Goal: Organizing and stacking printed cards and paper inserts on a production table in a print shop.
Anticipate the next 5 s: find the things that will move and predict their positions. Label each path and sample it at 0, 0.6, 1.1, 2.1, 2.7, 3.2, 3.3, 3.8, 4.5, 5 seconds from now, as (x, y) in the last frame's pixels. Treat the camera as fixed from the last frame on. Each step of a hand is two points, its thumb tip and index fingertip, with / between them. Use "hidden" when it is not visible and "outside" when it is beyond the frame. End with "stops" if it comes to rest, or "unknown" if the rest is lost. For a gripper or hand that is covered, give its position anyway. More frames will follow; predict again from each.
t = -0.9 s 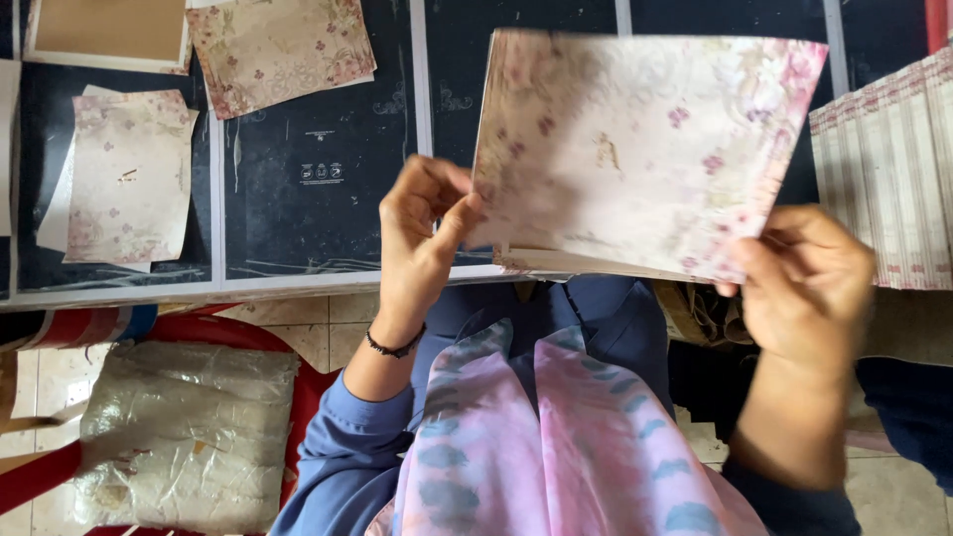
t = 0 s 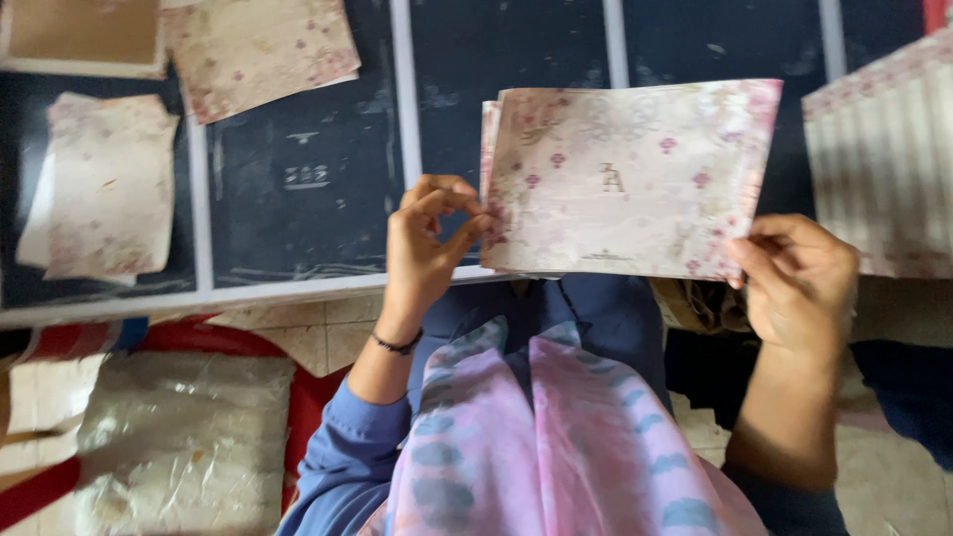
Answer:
floral monogram sheet: (622, 179) (668, 171) (667, 173) (602, 185) (558, 161) stops
brown cardboard card with floral border: (82, 33) (82, 33) (82, 33) (82, 33) (82, 33) (74, 13) (77, 15) (55, 5) (215, 24) (531, 226)
left hand: (490, 216)/(480, 215) (484, 215)/(476, 218) (488, 216)/(472, 211) (489, 187)/(491, 137) (416, 132)/(425, 122) (177, 68)/(146, 77) (175, 68)/(150, 73) (120, 45)/(108, 35) outside (647, 355)/(664, 360)
right hand: (730, 244)/(744, 233) (707, 238)/(727, 225) (702, 239)/(722, 231) (701, 224)/(712, 207) (720, 188)/(735, 105) (722, 189)/(745, 180) (730, 195)/(742, 189) (728, 196)/(730, 201) (802, 164)/(802, 157) (671, 207)/(708, 138)

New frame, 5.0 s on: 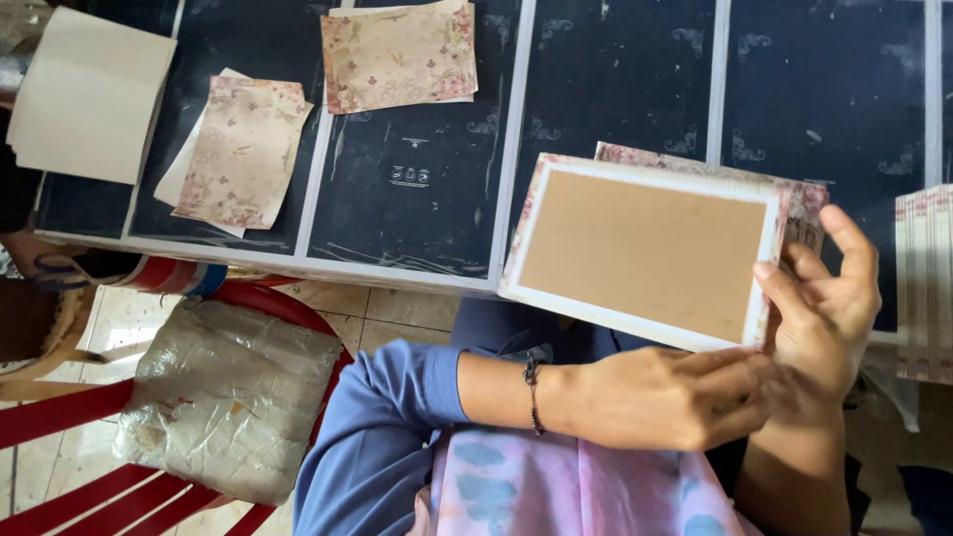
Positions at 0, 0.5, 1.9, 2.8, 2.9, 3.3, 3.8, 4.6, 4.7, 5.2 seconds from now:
brown cardboard card with floral border: (643, 253) (713, 240) (709, 241) hidden hidden hidden hidden hidden hidden hidden
floral monogram sheet: (244, 152) (244, 152) (349, 71) (752, 175) (761, 182) (738, 226) (736, 230) (723, 233) stops
left hand: (730, 398)/(747, 406) (276, 221)/(276, 188) (226, 17)/outside (569, 232)/(598, 201) (589, 235)/(602, 205) (590, 254)/(597, 237) (593, 260)/(597, 245) (592, 260)/(594, 244) (591, 259)/(594, 243) (585, 254)/(585, 216)
right hand: (768, 267)/(815, 211) (839, 254)/(868, 229) (477, 268)/(480, 268) (808, 311)/(837, 302) (826, 313)/(856, 305) (828, 324)/(851, 320) (820, 327)/(844, 323) (787, 316)/(818, 313) (785, 317)/(816, 313) (782, 325)/(812, 300)

